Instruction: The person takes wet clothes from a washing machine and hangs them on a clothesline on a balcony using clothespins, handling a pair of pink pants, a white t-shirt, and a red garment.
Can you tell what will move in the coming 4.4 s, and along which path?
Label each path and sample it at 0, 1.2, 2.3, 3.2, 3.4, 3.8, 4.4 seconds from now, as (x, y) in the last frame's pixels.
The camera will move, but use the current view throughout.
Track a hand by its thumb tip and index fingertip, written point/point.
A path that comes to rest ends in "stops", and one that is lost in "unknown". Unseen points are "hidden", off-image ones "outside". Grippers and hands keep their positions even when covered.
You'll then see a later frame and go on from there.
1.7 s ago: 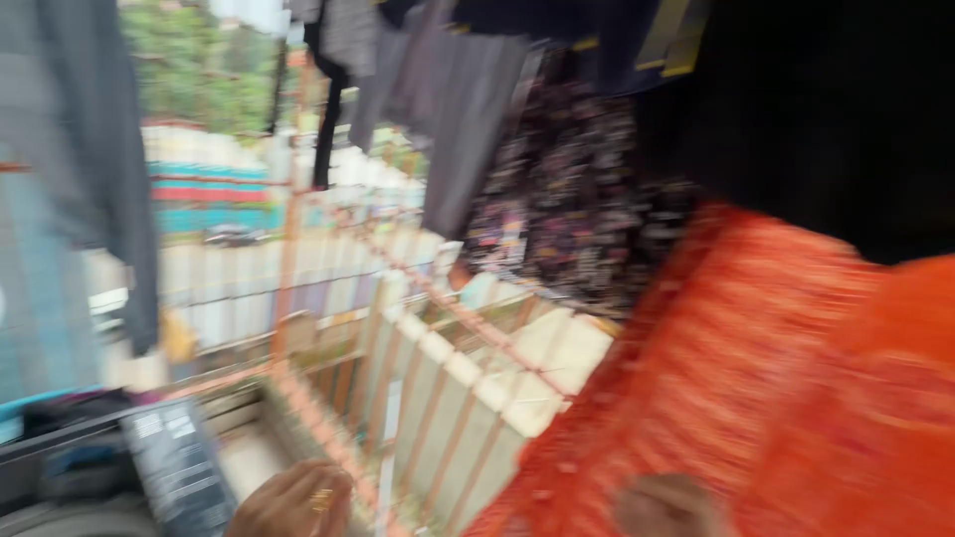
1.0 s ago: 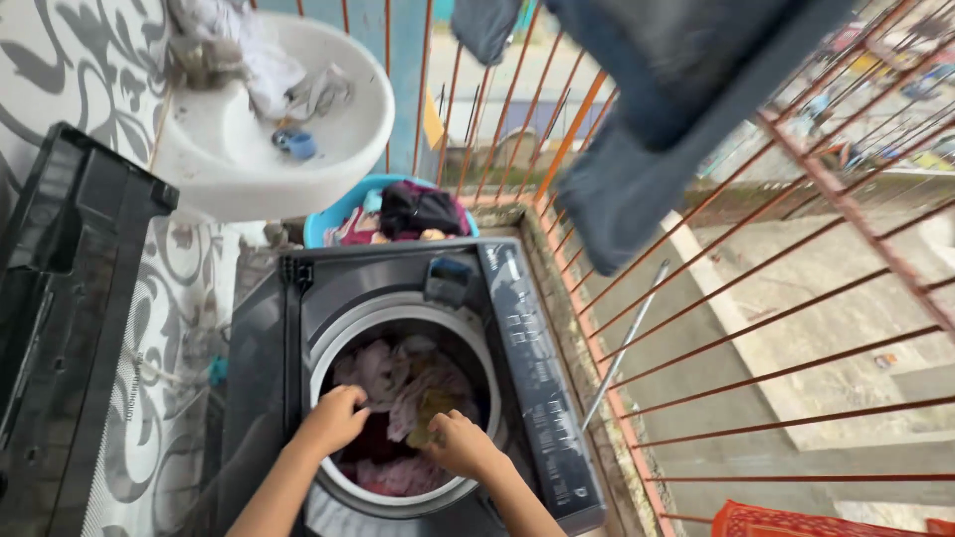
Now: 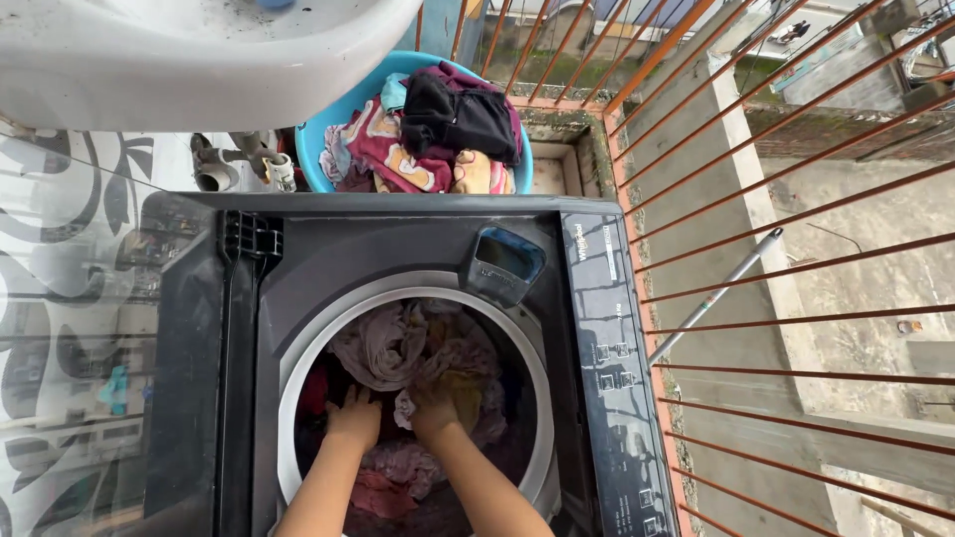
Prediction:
pink floral pants: (436, 376) (426, 324) hidden hidden hidden hidden hidden
left hand: (366, 428)/(375, 406) (410, 259)/(377, 230) unknown
right hand: (419, 424)/(419, 414) (424, 404)/(432, 292) unknown

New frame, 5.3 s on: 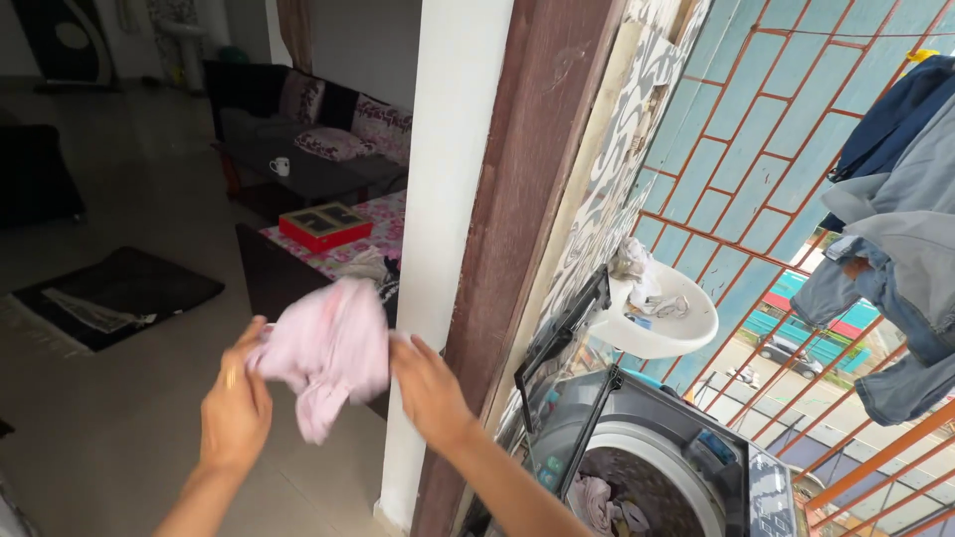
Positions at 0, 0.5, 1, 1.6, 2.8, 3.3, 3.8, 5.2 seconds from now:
pink floral pants: (325, 351) (326, 429) (338, 453) (345, 454) (420, 435) (651, 464) outside hidden
left hand: (266, 365)/(270, 355) (282, 410)/(287, 399) (298, 403)/(300, 407) (281, 393)/(281, 392) (374, 394)/(369, 374) (589, 306)/(588, 294) outside unknown
right hand: (405, 383)/(387, 366) (392, 411)/(387, 411) (408, 417)/(409, 418) (412, 375)/(404, 368) (510, 434)/(506, 432) (865, 451)/(840, 434) unknown

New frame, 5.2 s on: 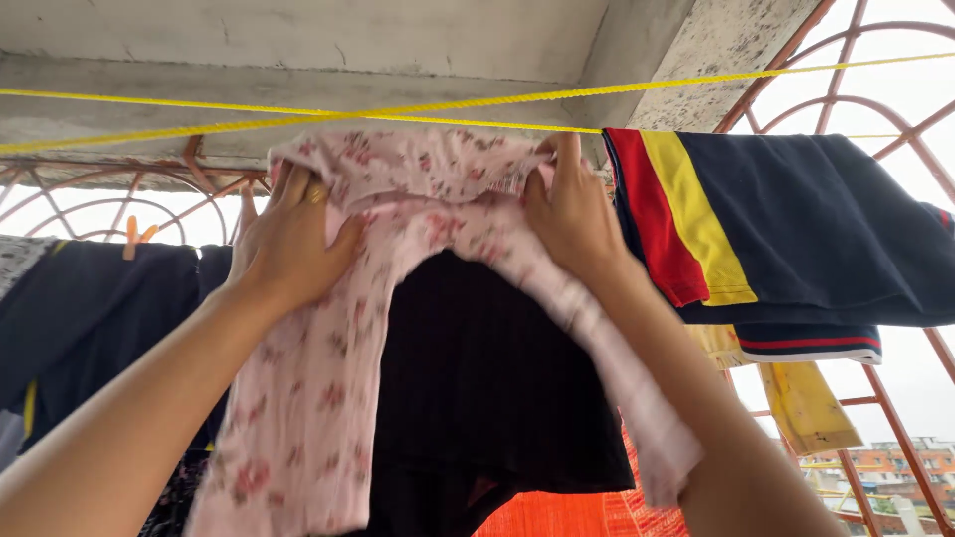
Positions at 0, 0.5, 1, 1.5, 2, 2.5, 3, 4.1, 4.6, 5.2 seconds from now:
pink floral pants: (425, 246) (477, 195) (488, 230) (480, 210) (456, 241) (468, 203) (500, 215) (499, 254) (487, 247) (365, 380)
left hand: (361, 221)/(319, 154) (430, 150)/(401, 129) (372, 159)/(353, 157) (367, 112)/(360, 116) (362, 143)/(353, 150) (363, 142)/(354, 147) (478, 145)/(466, 140) (510, 157)/(498, 153) (410, 157)/(415, 156) (238, 459)/(236, 459)
right hand: (536, 175)/(551, 143) (535, 128)/(562, 86) (597, 149)/(619, 152) (623, 134)/(649, 141) (606, 156)/(612, 158) (628, 135)/(637, 138) (622, 134)/(626, 144) (630, 162)/(649, 156) (589, 156)/(616, 140) (357, 521)/(363, 495)

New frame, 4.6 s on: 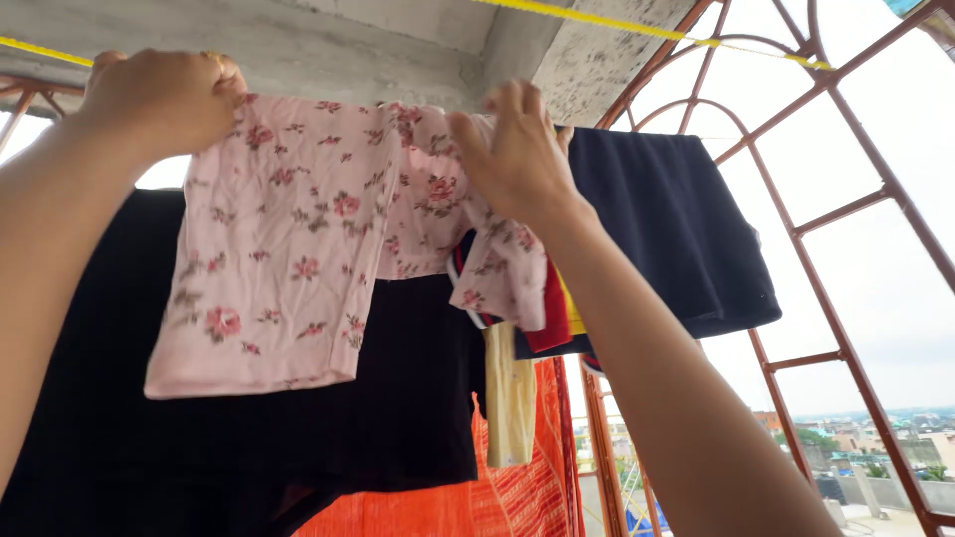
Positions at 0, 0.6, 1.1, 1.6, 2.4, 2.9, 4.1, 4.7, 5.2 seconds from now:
pink floral pants: (343, 231) (234, 172) stops
left hand: (224, 104)/(236, 103) outside unknown
right hand: (464, 123)/(497, 106) outside unknown

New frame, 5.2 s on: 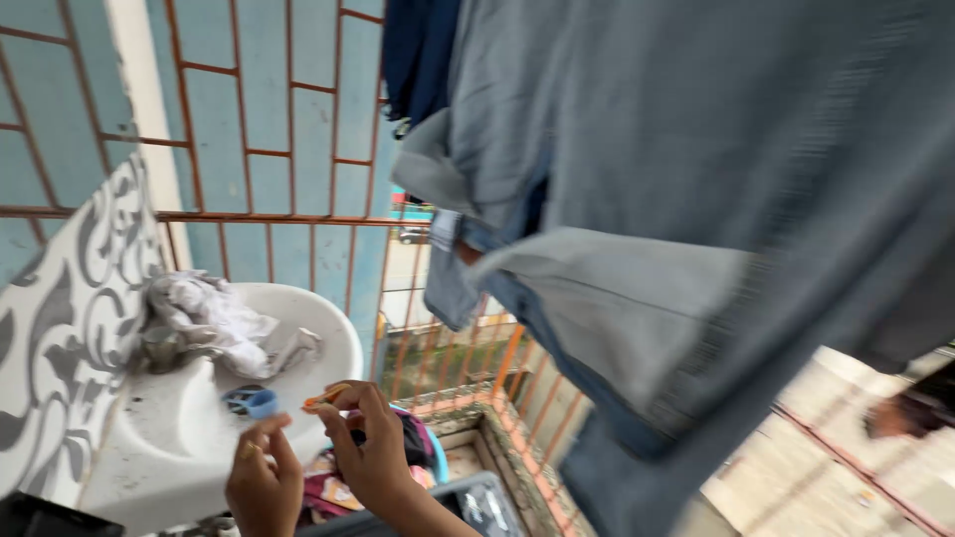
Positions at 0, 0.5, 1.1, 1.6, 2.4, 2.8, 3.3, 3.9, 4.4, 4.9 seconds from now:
orange clothespin: (325, 398) outside hidden hidden hidden hidden hidden hidden hidden hidden
left hand: (279, 428)/(285, 419) (853, 448)/(922, 461) unknown

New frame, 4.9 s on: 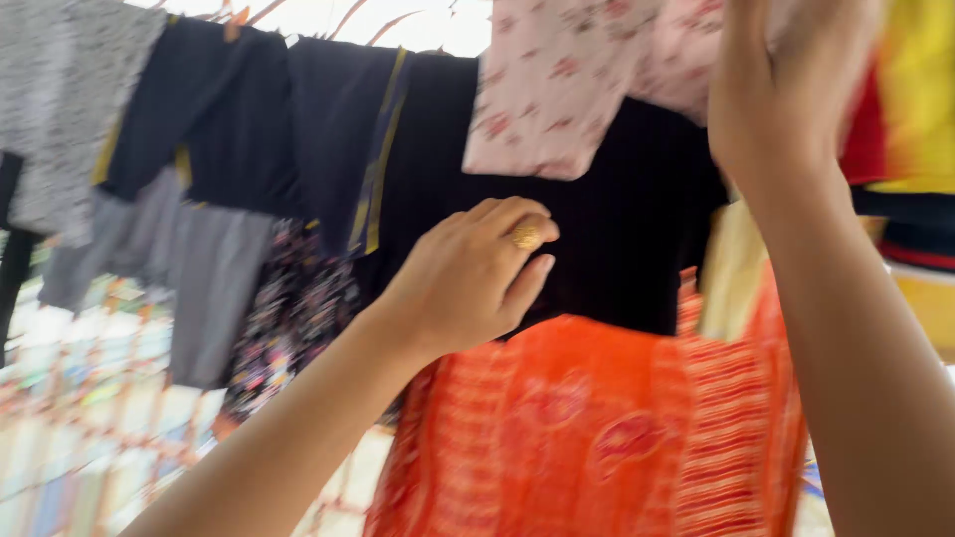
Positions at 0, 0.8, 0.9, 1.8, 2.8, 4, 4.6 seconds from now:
left hand: (545, 261)/(546, 237) outside outside unknown
right hand: (744, 7)/outside outside outside outside outside outside outside

